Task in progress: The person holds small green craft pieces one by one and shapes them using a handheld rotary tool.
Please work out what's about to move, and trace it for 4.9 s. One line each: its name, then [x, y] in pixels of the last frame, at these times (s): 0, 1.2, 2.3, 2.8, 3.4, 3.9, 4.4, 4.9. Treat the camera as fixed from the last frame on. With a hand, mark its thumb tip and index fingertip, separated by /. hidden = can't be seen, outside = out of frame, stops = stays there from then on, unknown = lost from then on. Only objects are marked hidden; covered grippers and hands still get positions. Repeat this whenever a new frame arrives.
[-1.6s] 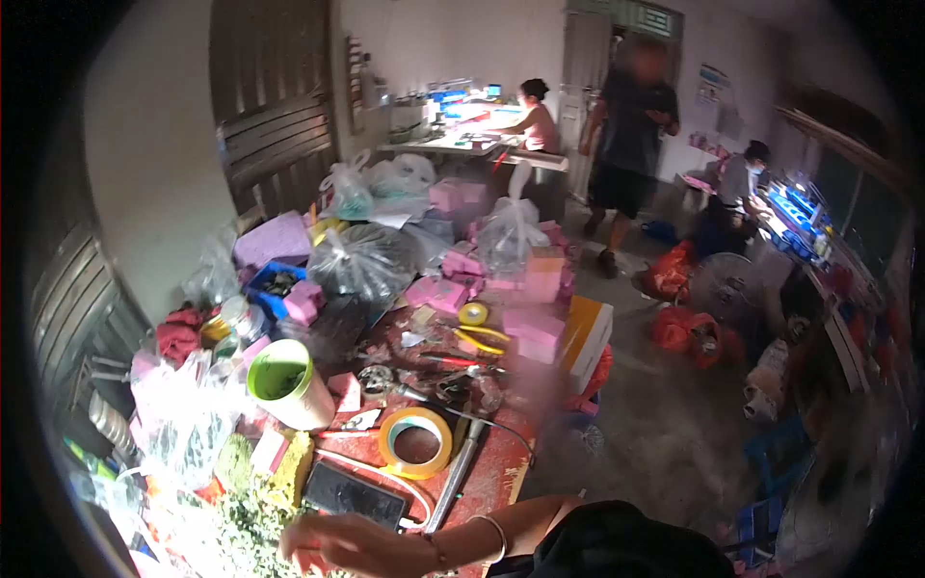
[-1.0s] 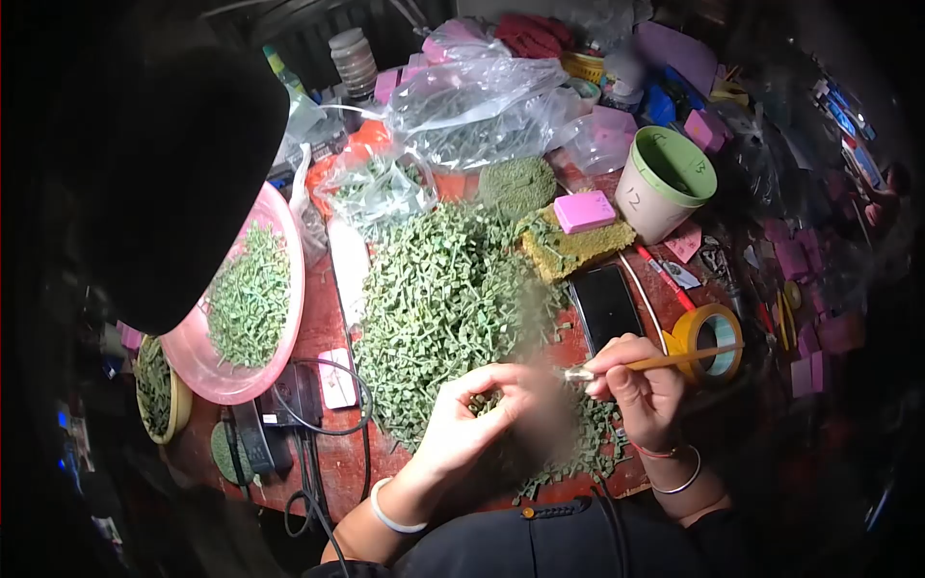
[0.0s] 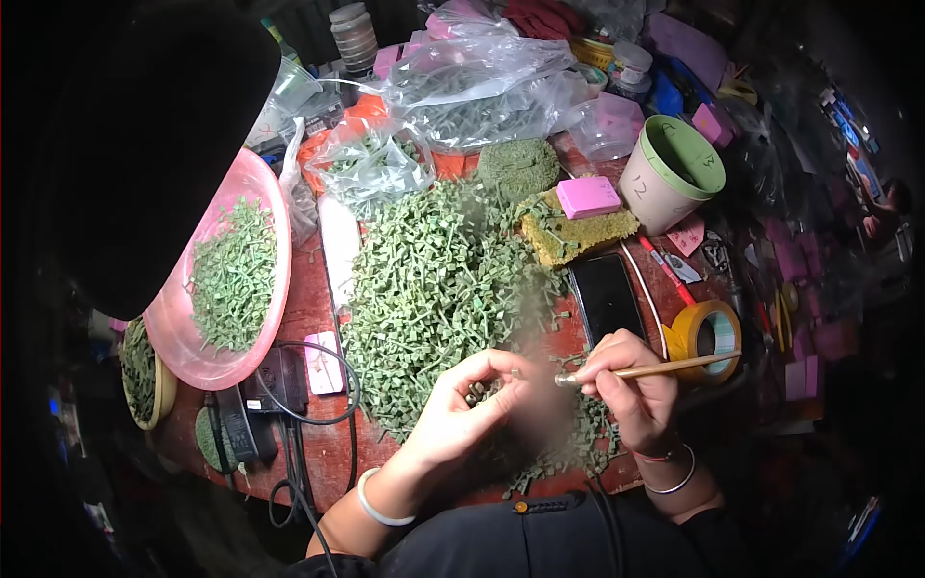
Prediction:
wooden-handled craft knife: [645, 370] hidden [588, 394] [615, 396] [652, 382] [642, 390] [645, 369] [646, 383]
left hand: [527, 389]/[531, 373] [473, 355]/[470, 388] [534, 410]/[528, 404] [530, 392]/[528, 366] [523, 387]/[527, 362] [508, 383]/[522, 365] [527, 395]/[526, 380] [521, 384]/[533, 368]
right hand: [604, 371]/[587, 374] [549, 363]/[545, 353] [555, 401]/[565, 380] [577, 394]/[568, 359] [597, 381]/[595, 362] [578, 384]/[583, 366] [594, 374]/[587, 368] [592, 374]/[587, 366]

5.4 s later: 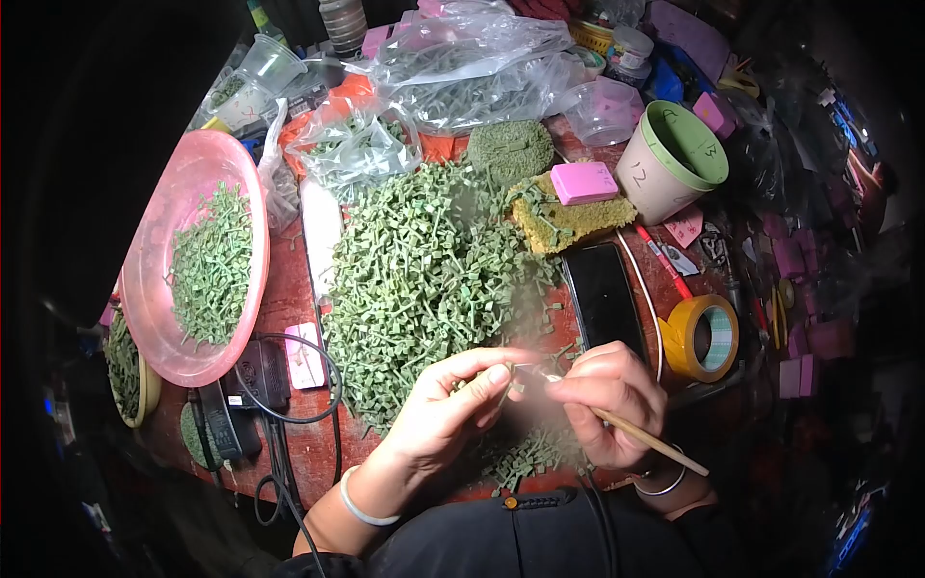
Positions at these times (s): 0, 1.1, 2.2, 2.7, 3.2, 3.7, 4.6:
wooden-handled craft knife: [619, 422] [623, 421] [599, 451] [648, 406] [649, 399] [553, 327] [609, 397]
left hand: [502, 373]/[526, 356] [506, 376]/[528, 364] [491, 373]/[517, 375] [502, 375]/[521, 363] [521, 400]/[524, 369] [488, 359]/[488, 371] [500, 377]/[511, 355]
right hand: [558, 397]/[555, 384] [568, 394]/[558, 390] [542, 420]/[538, 408] [584, 392]/[588, 373] [591, 394]/[584, 378] [557, 355]/[544, 345] [607, 410]/[561, 355]

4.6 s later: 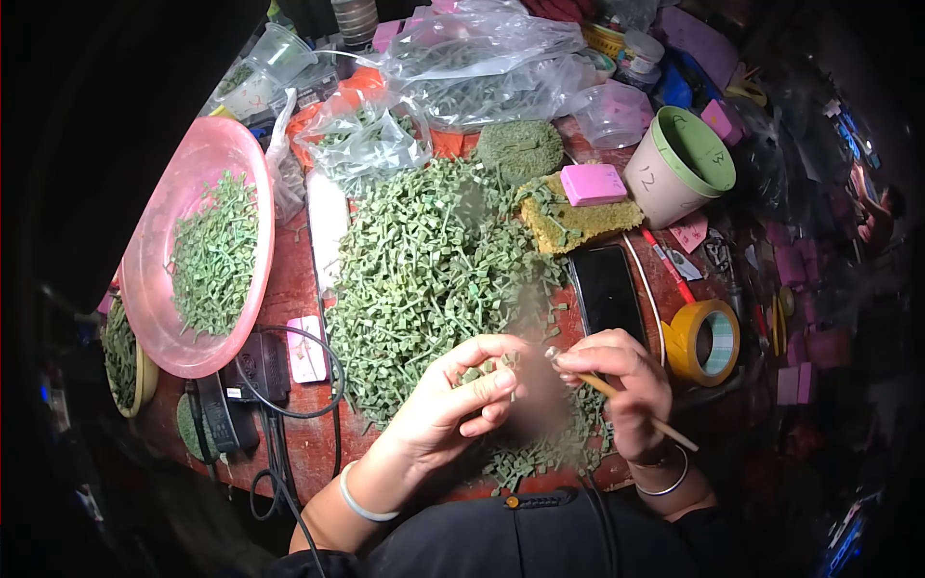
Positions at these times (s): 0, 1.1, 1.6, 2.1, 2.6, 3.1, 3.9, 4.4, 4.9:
wooden-handled craft knife: [619, 397] [656, 389] [651, 407] [666, 401] [649, 384] [597, 403] [610, 390] [645, 373] [643, 376]
small green craft piece: [513, 373] [527, 403] [523, 406] [517, 400] [522, 396] [534, 391] [539, 409] [521, 376] [516, 380]
left hand: [509, 375]/[519, 353] [521, 384]/[536, 384] [525, 388]/[537, 390] [511, 377]/[530, 381] [524, 386]/[535, 374] [531, 395]/[523, 382] [532, 406]/[541, 385] [521, 396]/[521, 369] [527, 402]/[527, 380]
right hand: [618, 410]/[571, 354] [576, 399]/[586, 382] [565, 408]/[577, 393] [587, 405]/[602, 387] [575, 384]/[578, 372] [555, 386]/[552, 369] [563, 386]/[563, 367] [589, 385]/[569, 368] [579, 363]/[568, 349]

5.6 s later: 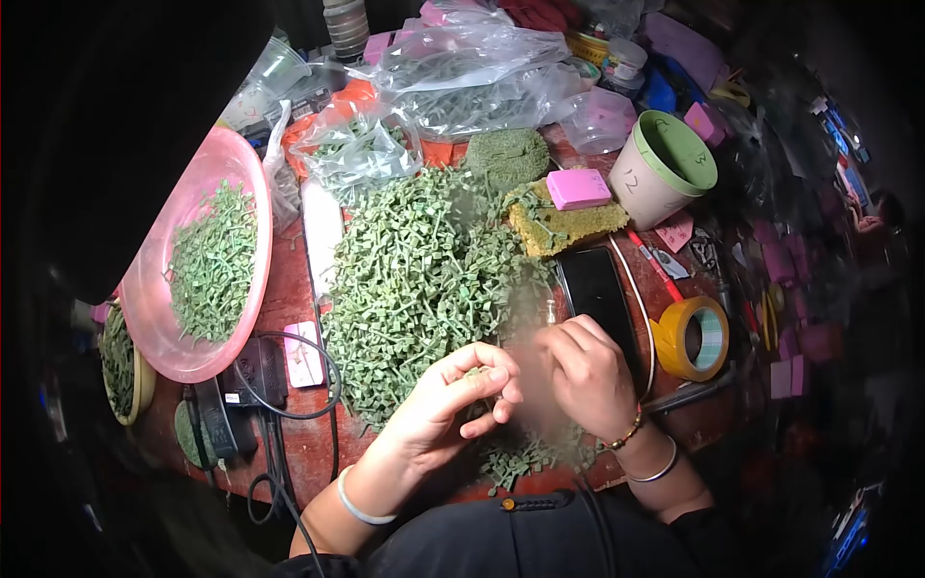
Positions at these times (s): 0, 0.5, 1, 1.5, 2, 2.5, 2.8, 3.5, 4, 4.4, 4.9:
wooden-handled craft knife: [551, 327] [557, 371] [639, 388] [644, 386] [640, 392] [638, 404] [640, 387] [634, 380] [632, 366] [634, 366] [637, 357]
small green craft piece: hidden hidden [511, 381] [517, 398] [517, 404] [518, 405] [507, 391] [518, 389] [513, 374] [512, 373] [503, 371]
left hand: [501, 370]/[506, 373] [497, 369]/[495, 376] [503, 378]/[513, 359] [509, 380]/[517, 376] [513, 383]/[518, 379] [513, 383]/[519, 381] [497, 374]/[512, 362] [511, 386]/[510, 367] stops
right hand: [553, 355]/[544, 341] [546, 390]/[535, 383] [591, 394]/[570, 370] [570, 398]/[569, 383] [565, 405]/[565, 385] [564, 409]/[564, 389] [575, 386]/[571, 372] [568, 386]/[567, 370] [572, 373]/[570, 361] [576, 379]/[569, 368] [587, 368]/[579, 358]

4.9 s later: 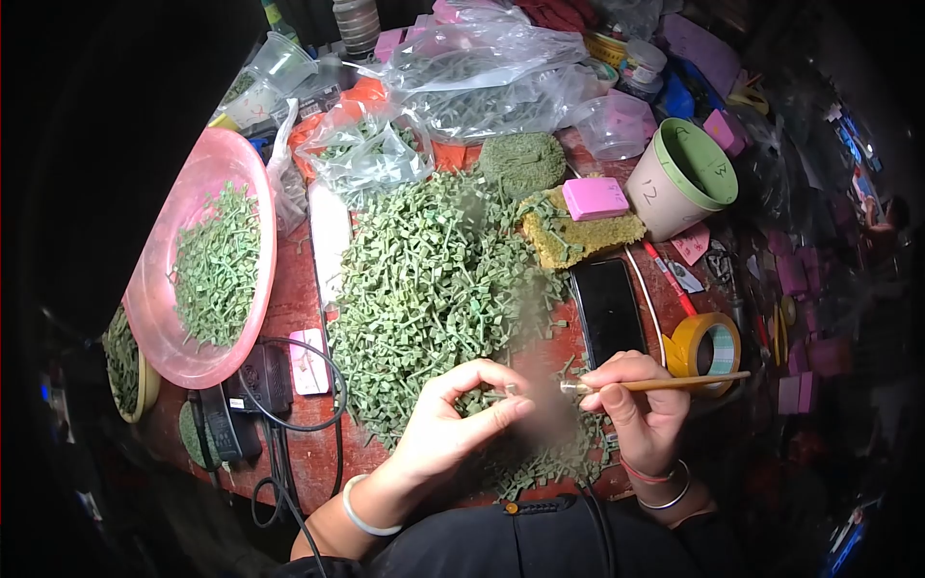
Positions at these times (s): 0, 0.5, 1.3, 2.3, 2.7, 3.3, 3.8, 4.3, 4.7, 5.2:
wooden-handled craft knife: [650, 384] [643, 412] [578, 383] [596, 403] [635, 424] [656, 424] [666, 381] [662, 404] [660, 403] [652, 365]
small green craft piece: hidden hidden hidden [522, 390] [522, 390] [530, 403] [529, 403] [538, 418] hidden hidden
left hand: [522, 407]/[517, 393] [530, 413]/[530, 383] [490, 373]/[488, 391] [523, 405]/[517, 396] [512, 400]/[526, 370] [523, 409]/[521, 383] [524, 408]/[526, 384] [537, 428]/[541, 396] [538, 428]/[542, 399] [542, 432]/[542, 413]
right hand: [599, 393]/[591, 382] [575, 408]/[576, 394] [579, 374]/[576, 367] [553, 410]/[572, 394] [572, 420]/[573, 391] [576, 421]/[584, 397] [623, 391]/[599, 384] [595, 403]/[591, 400] [587, 405]/[589, 403] [630, 368]/[602, 380]

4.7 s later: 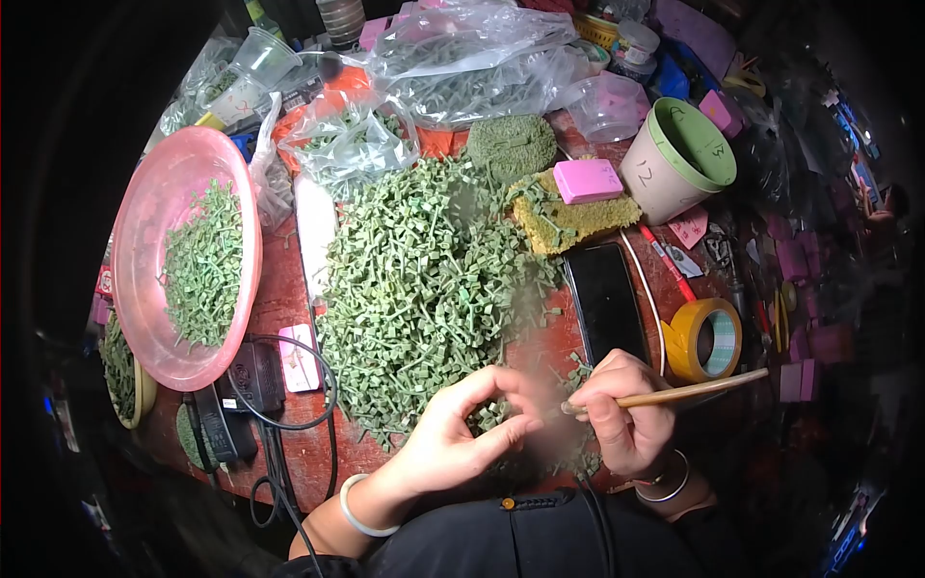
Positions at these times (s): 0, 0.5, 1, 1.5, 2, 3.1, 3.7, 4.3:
wooden-handled craft knife: [659, 396] [650, 356] [653, 394] [662, 410] [654, 406] [661, 410] [658, 409] [564, 390]
left hand: [531, 422]/[535, 392] [535, 427]/[535, 406] [529, 419]/[530, 398] [523, 405]/[524, 379] [530, 415]/[534, 388] [529, 409]/[529, 376] [528, 418]/[532, 388] [495, 378]/[508, 382]
right hand: [581, 399]/[583, 397] [627, 359]/[597, 371] [581, 407]/[575, 395] [598, 411]/[591, 394] [566, 415]/[576, 396] [580, 418]/[586, 397] [579, 405]/[582, 398] [559, 387]/[557, 366]

